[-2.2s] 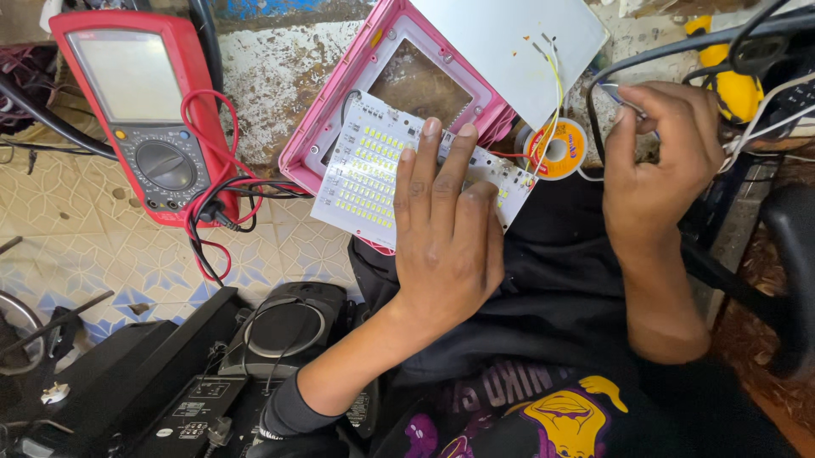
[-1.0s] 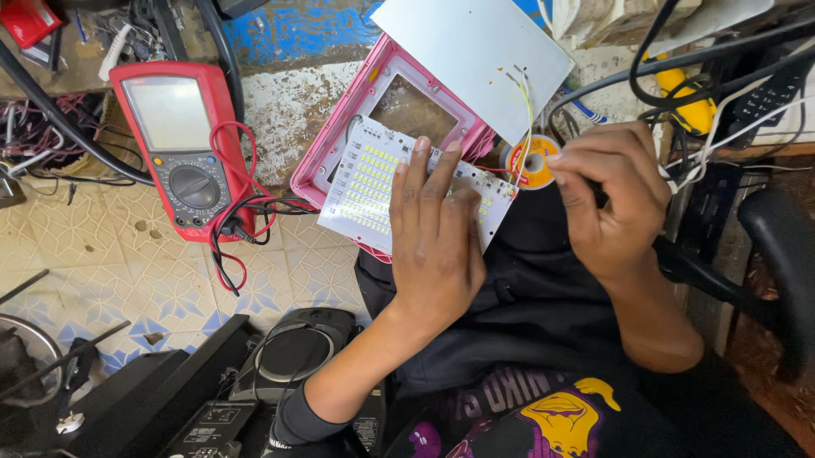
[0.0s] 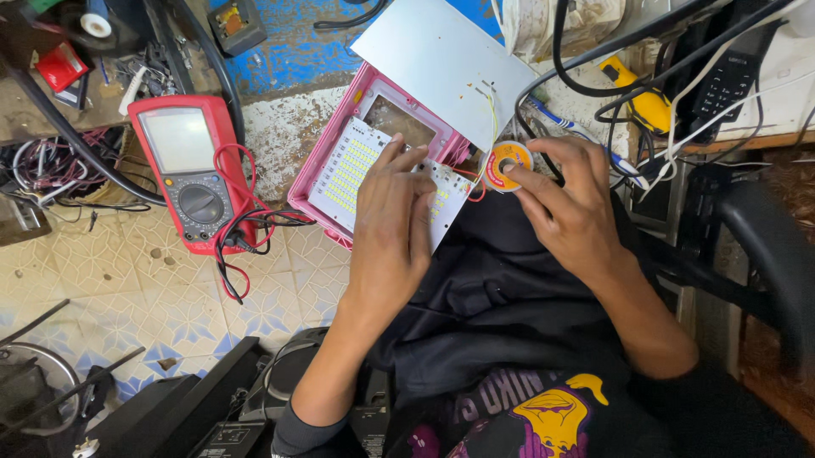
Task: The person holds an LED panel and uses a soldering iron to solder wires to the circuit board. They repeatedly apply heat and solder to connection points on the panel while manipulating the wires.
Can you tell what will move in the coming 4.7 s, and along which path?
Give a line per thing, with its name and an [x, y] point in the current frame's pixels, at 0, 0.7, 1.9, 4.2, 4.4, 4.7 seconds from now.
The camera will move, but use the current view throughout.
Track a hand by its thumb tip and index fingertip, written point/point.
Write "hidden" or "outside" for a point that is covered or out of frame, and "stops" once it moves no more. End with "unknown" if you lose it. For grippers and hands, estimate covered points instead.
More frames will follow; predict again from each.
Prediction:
short thin wire with small metal connector: hidden [537, 279] [526, 246] [476, 225] [476, 219] hidden
left hand: [431, 193]/[432, 192] [514, 287]/[527, 279] [523, 248]/[528, 242] [476, 216]/[492, 225] [471, 215]/[488, 222] [470, 218]/[480, 215]
right hand: [521, 180]/[507, 167] [498, 206]/[511, 199] [528, 207]/[532, 210] unknown

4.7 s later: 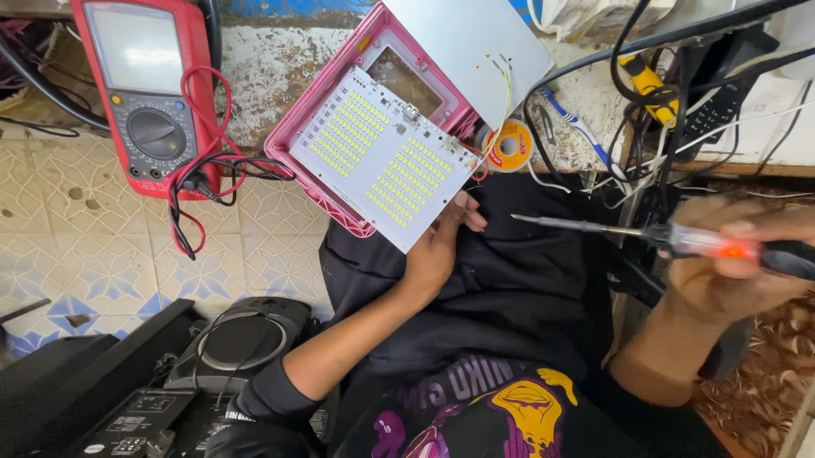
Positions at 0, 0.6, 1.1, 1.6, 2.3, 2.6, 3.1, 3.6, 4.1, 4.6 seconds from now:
soldering iron: [694, 242] [613, 205] [600, 201] [599, 202] [604, 217] [594, 224] [591, 227] [590, 228] stops
right hand: [755, 274]/[754, 232] [634, 191]/[651, 198] [623, 187]/[638, 192] [622, 186]/[636, 192] [618, 205]/[630, 210] [605, 232]/[627, 224] [598, 230]/[619, 231] [597, 230]/[619, 235] [598, 235]/[620, 230] [589, 233]/[607, 234]

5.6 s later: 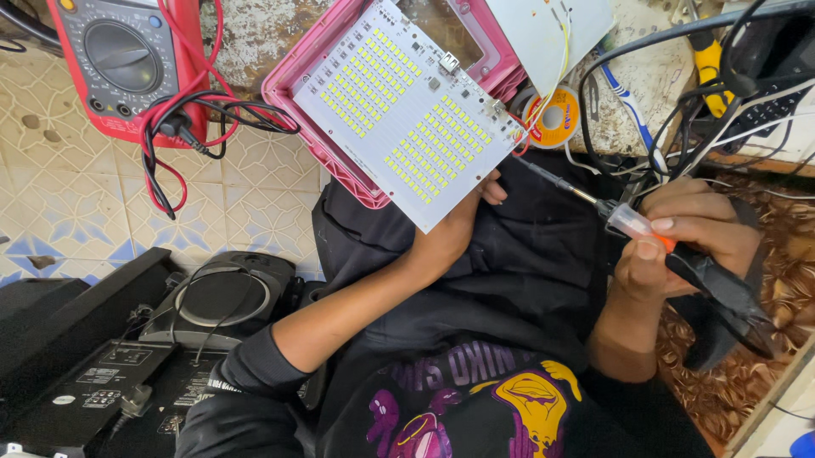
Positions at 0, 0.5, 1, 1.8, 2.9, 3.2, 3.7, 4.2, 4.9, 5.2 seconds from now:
soldering iron: [637, 226] [734, 263] [790, 282] outside [627, 224] [609, 199] [571, 157] [564, 148] [692, 225] [581, 184]
short thin wire with small metal connector: hidden hidden [516, 204] [531, 232] [480, 133] [449, 139] [454, 171] [457, 161] [442, 115] [436, 109]
left hand: [478, 177]/[496, 176] [490, 176]/[501, 183] [518, 205]/[515, 204] [543, 236]/[543, 235] [473, 126]/[476, 123] [462, 138]/[466, 131] [469, 166]/[471, 176] [455, 153]/[459, 149] [451, 122]/[463, 119] [447, 124]/[455, 112]
right hand: [645, 235]/[658, 231] [800, 335]/[780, 272] outside outside [608, 256]/[641, 243] [576, 233]/[595, 224] [515, 185]/[545, 181] [527, 177]/[546, 175] [694, 285]/[661, 232] [560, 218]/[552, 196]

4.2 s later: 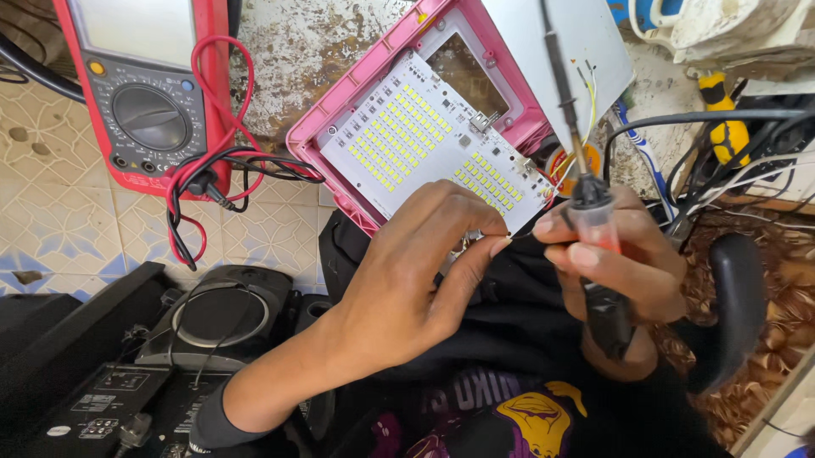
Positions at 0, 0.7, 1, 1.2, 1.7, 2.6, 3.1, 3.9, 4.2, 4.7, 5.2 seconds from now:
white LED circuit board: [436, 153] [434, 164] [433, 169] [438, 175] [446, 175] [409, 147] [402, 140] stops
soldering iron: [595, 226] [710, 290] [604, 250] [542, 245] [552, 263] [524, 235] [573, 264] [677, 318] [671, 322] [668, 314] [634, 293]
short thin wire with small metal connector: [490, 238] [472, 186] [467, 182] [441, 174] [385, 155] hidden hidden hidden hidden hidden hidden
left hand: [495, 241]/[497, 234] [482, 196]/[493, 190] [479, 199]/[486, 185] [405, 129]/[408, 129] [417, 142]/[418, 145] [370, 115]/[371, 114] [479, 186]/[492, 180] [464, 175]/[479, 168] [472, 164]/[479, 164] [484, 155]/[479, 159] [482, 154]/[477, 160]
right hand: [555, 249]/[578, 253] [716, 357]/[677, 289] [583, 280]/[576, 261] [507, 266]/[521, 263] [516, 275]/[533, 281] [488, 274]/[502, 255] [538, 317]/[557, 283] [683, 352]/[682, 325] [680, 366]/[673, 327] [681, 359]/[671, 320] [635, 319]/[644, 302]

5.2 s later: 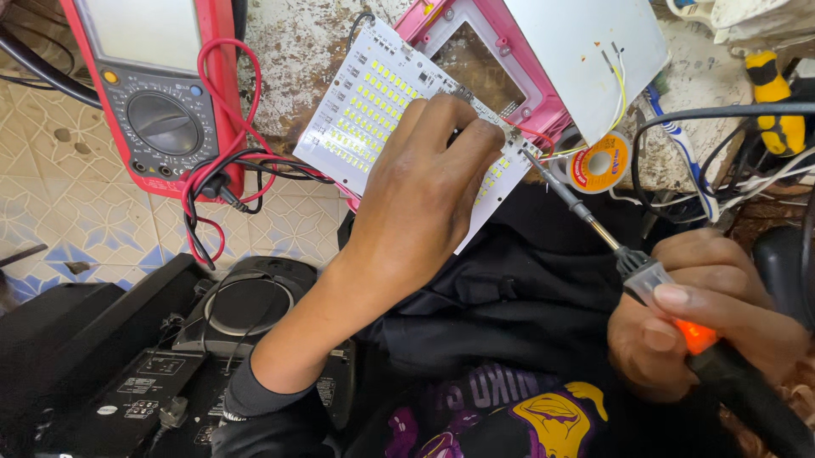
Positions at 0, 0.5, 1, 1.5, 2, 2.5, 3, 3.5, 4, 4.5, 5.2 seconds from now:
white LED circuit board: [414, 132] [413, 131] [409, 131] [405, 131] [407, 130] [404, 134] [406, 136] [410, 141] [416, 153] [420, 171] [418, 174]
soldering iron: [658, 290] [652, 276] [645, 274] [667, 288] [679, 304] [636, 272] [631, 269] [647, 289] [671, 296] [710, 271] [726, 273]
left hand: [492, 144]/[487, 151] [490, 142]/[483, 153] [481, 142]/[480, 156] [471, 141]/[477, 154] [476, 140]/[479, 152] [475, 143]/[479, 153] [473, 143]/[479, 156] [491, 143]/[484, 154] [498, 151]/[494, 152] [501, 158]/[495, 160] [494, 160]/[490, 162]
right hand: [659, 318]/[671, 299] [668, 288]/[678, 278] [655, 289]/[670, 279] [670, 323]/[684, 283] [668, 346]/[699, 289] [626, 296]/[668, 274] [619, 286]/[655, 270] [640, 307]/[667, 290] [665, 318]/[687, 285] [717, 282]/[723, 249] [739, 278]/[728, 245]

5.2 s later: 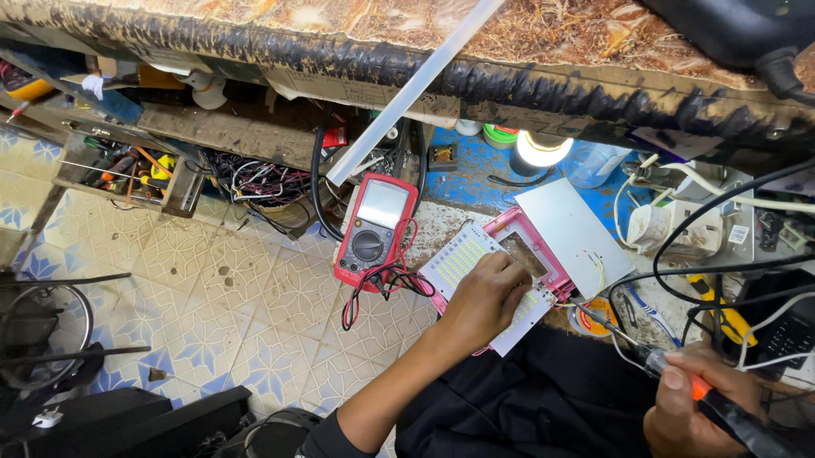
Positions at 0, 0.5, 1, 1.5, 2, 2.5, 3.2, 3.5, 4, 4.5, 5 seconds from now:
soldering iron: [675, 371] [671, 375] [635, 356] [606, 343] [599, 339] [600, 341] [594, 338] [588, 337] [641, 362] [667, 387] [674, 388]
right hand: [677, 369]/[676, 358] [667, 381]/[668, 365] [627, 364]/[632, 346] [593, 348]/[598, 332] [585, 344]/[591, 328] [586, 347]/[588, 330] [581, 346]/[584, 329] [580, 352]/[578, 332] [633, 372]/[641, 358] [660, 398]/[668, 376] [666, 390]/[668, 372]

